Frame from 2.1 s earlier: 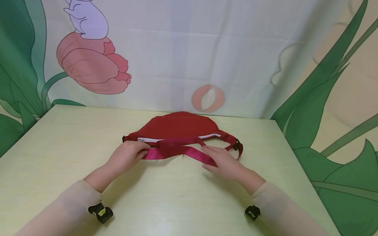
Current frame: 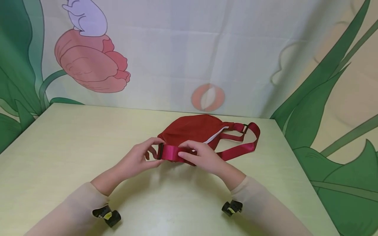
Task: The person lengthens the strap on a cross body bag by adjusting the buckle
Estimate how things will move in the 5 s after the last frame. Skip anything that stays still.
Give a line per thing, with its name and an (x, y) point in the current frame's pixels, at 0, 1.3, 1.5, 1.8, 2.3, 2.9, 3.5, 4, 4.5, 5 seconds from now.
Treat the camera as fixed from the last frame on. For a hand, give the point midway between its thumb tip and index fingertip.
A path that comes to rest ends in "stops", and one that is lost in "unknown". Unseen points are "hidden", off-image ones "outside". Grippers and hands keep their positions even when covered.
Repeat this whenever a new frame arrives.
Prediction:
left hand: (166, 150) (175, 155) (175, 156) (176, 155) (179, 157) (177, 154) stops

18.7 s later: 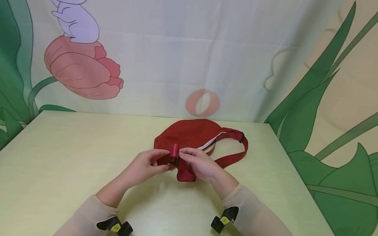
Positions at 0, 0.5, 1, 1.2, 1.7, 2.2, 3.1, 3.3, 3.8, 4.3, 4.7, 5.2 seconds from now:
left hand: (172, 157) (172, 157) (173, 155) (176, 155) (168, 156) (159, 156) (171, 160) (175, 163) (175, 161) (176, 159) (178, 160) (179, 159)

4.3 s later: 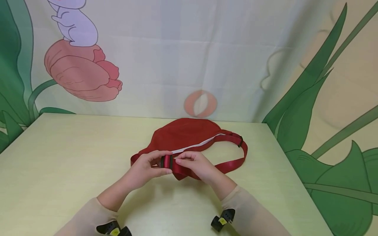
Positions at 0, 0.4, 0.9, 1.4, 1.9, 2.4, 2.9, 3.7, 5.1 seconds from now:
right hand: (177, 157) (177, 157) (177, 156) (178, 156) (181, 155) stops

